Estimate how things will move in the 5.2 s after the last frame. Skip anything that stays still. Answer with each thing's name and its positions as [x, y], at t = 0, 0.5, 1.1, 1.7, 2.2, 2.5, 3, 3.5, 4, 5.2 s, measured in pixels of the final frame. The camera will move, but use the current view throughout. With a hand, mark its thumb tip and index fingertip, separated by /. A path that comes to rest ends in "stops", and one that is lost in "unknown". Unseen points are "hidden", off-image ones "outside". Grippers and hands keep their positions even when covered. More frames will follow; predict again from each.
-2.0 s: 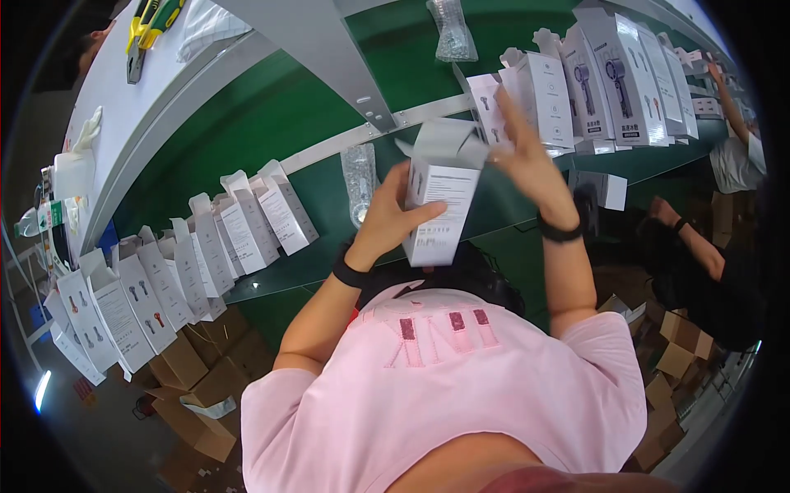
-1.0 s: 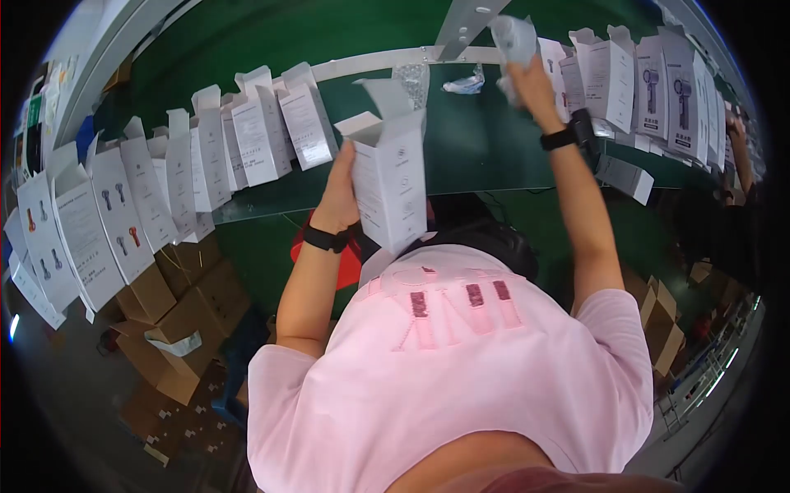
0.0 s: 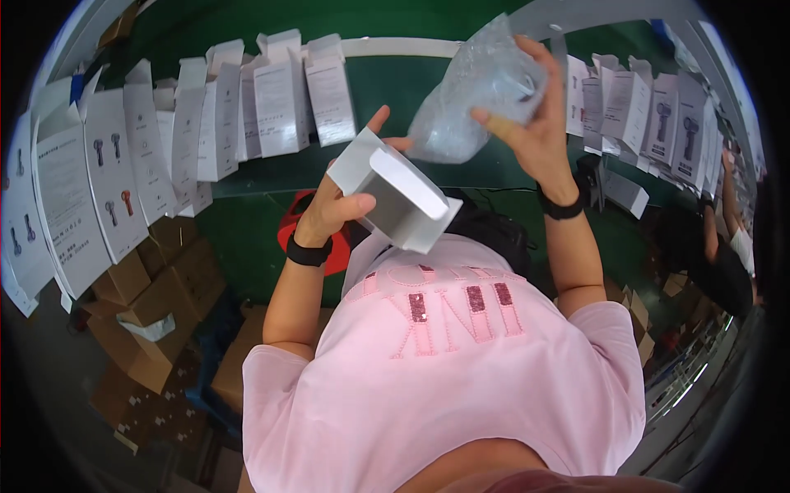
white fan packaging box: [395, 195] [414, 215] [462, 186] [394, 162] [402, 166] [471, 188] [445, 195] [405, 186] [453, 201] [480, 209]
bubble-wrapped handheld fan: [475, 96] [511, 118] [550, 88] [619, 197] [634, 229] [594, 115] [477, 142] [416, 146] hidden hidden
small bagged cable: [522, 81] [522, 81] [522, 81] [522, 81] [522, 81] [509, 83] [495, 86] [486, 89] [479, 131] hidden
left hand: [366, 198]/[393, 137] [394, 227]/[423, 168] [444, 172]/[450, 137] [408, 128]/[386, 103] [399, 127]/[393, 104] [464, 132]/[463, 124] [427, 151]/[446, 155] [375, 145]/[395, 138] [450, 151]/[456, 127] [489, 196]/[484, 137]
right hand: [469, 120]/[510, 44] [503, 161]/[556, 111] [607, 61]/outside [667, 196]/[634, 32] [689, 210]/[651, 59] [705, 74]/[676, 37] [495, 152]/[469, 128] [496, 93]/[489, 77] [498, 147]/[484, 114] [526, 178]/[504, 152]

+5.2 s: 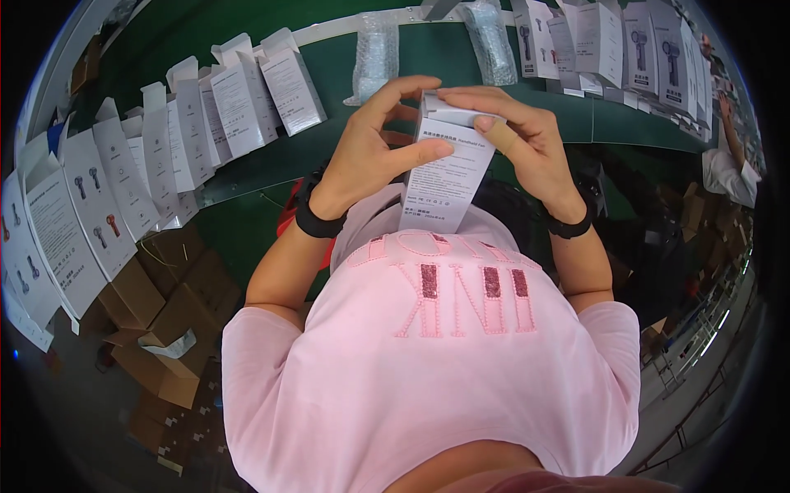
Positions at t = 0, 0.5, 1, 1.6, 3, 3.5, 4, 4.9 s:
white fan packaging box: [447, 166] [523, 178] [605, 137] stops
white fan packaging box: [600, 44] [600, 44] [598, 41] [459, 91] [315, 163] [307, 150] [252, 173] [291, 160]
bubble-wrapped handheld fan: [374, 59] [374, 59] [374, 59] [374, 59] [343, 25] [323, 71] [365, 103] [286, 61]
left hand: [448, 150]/[433, 90] [557, 156]/[554, 118] [609, 61]/outside [436, 67]/[461, 71] [283, 169]/[323, 111] [278, 120]/[325, 100] [240, 126]/[261, 84] [256, 151]/[259, 115]
right hand: [482, 122]/[453, 100] [557, 174]/[555, 127] [605, 145]/[635, 144] [612, 139]/[643, 132] [366, 54]/outside [361, 136]/outside [366, 173]/outside [340, 194]/outside

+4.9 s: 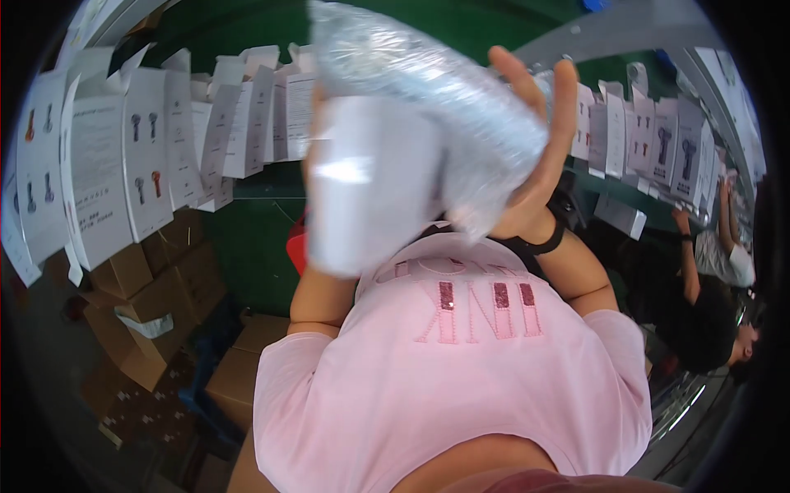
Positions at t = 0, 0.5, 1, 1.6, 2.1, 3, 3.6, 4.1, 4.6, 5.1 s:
white fan packaging box: [370, 182] [457, 179] [478, 196] [497, 180] [494, 192] [440, 185] [485, 206] [491, 210] [492, 216] [518, 217]
bubble-wrapped handheld fan: [438, 105] [632, 73] [559, 100] [584, 198] [508, 169] [440, 139] hidden hidden hidden hidden
small bagged cable: hidden hidden hidden [571, 111] [571, 111] [530, 103] hidden hidden hidden hidden
left hand: [337, 164]/[343, 130] [465, 165]/[432, 126] [468, 140]/[477, 150] [492, 138]/[512, 134] [487, 141]/[499, 136] [392, 128]/[421, 127] [501, 207]/[475, 138] [491, 214]/[495, 167] [508, 217]/[496, 156] [534, 188]/[535, 155]
right hand: [450, 227]/[576, 64] [682, 73]/[696, 34] [681, 91]/[669, 56] [623, 162]/[612, 139] [525, 173]/[510, 141] [549, 94]/[547, 88] [503, 178]/[485, 187] [513, 178]/[492, 135] [524, 195]/[508, 174] [541, 215]/[561, 165]

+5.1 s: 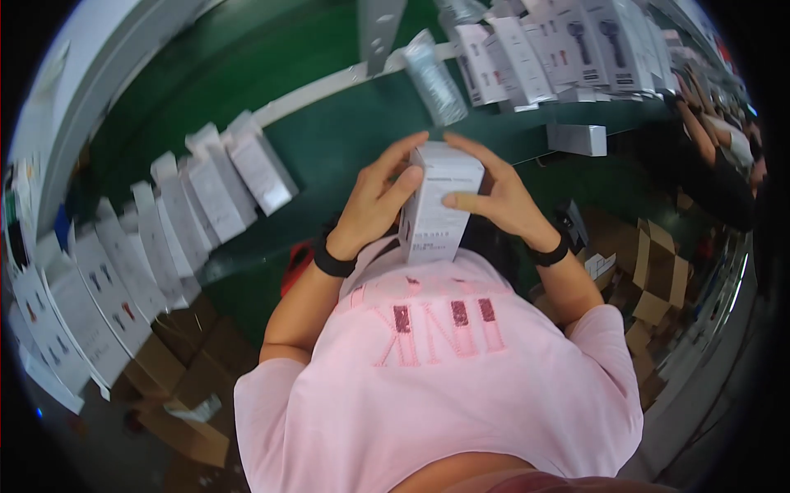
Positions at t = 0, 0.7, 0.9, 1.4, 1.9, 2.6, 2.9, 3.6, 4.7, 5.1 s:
white fan packaging box: [438, 203] [552, 137] [552, 137] [552, 137] [552, 137] [552, 137] [552, 137] [552, 137] hidden hidden
bubble-wrapped handheld fan: [434, 80] [434, 80] [434, 80] [434, 80] [434, 80] [434, 80] [434, 80] [434, 80] [438, 119] [385, 151]
bubble-wrapped handheld fan: hidden [413, 7] outside [528, 93] [364, 166] [272, 50] outside hidden hidden hidden
white fan packaging box: hidden hidden hidden hidden hidden hidden hidden hidden [551, 111] [522, 105]
left hand: [424, 174]/[420, 135] outside outside [462, 67]/[475, 53] [288, 218]/[268, 117] [274, 200]/[261, 172] [342, 239]/[336, 215] [368, 175]/[365, 154] [421, 111]/[428, 91] [381, 160]/[333, 125]
right hand: [449, 197]/[453, 130] [545, 170]/[576, 147] [566, 175]/[590, 153] [566, 109]/[594, 81] [431, 179]/[456, 102] [282, 57]/[288, 61] outside [451, 15]/outside [567, 74]/[573, 66] [428, 96]/[426, 85]

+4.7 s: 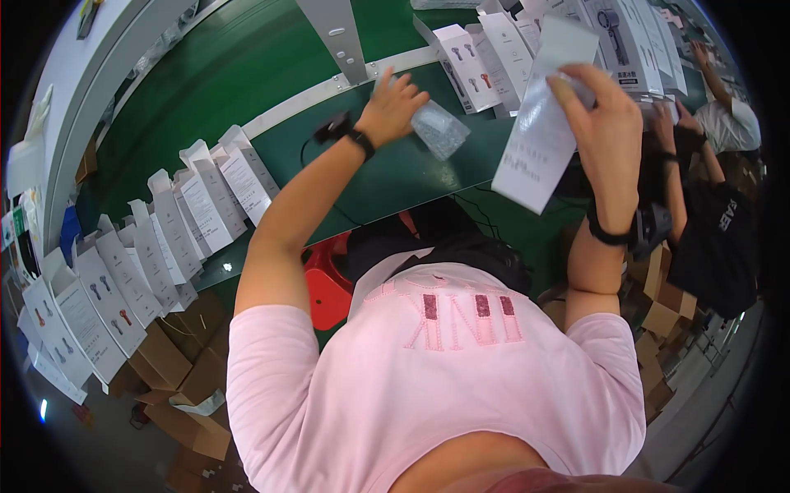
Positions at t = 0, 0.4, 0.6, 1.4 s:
bubble-wrapped handheld fan: [432, 126] [349, 171] [309, 191] [247, 240]
white fan packaging box: [543, 121] [500, 116] [468, 114] [232, 143]
left hand: [415, 118]/[422, 97] [345, 180]/[301, 142] [318, 220]/[270, 174] [264, 245]/[330, 230]
right hand: [561, 78]/[570, 67] [416, 103]/[416, 91] [384, 89]/[368, 59] [262, 276]/[200, 251]

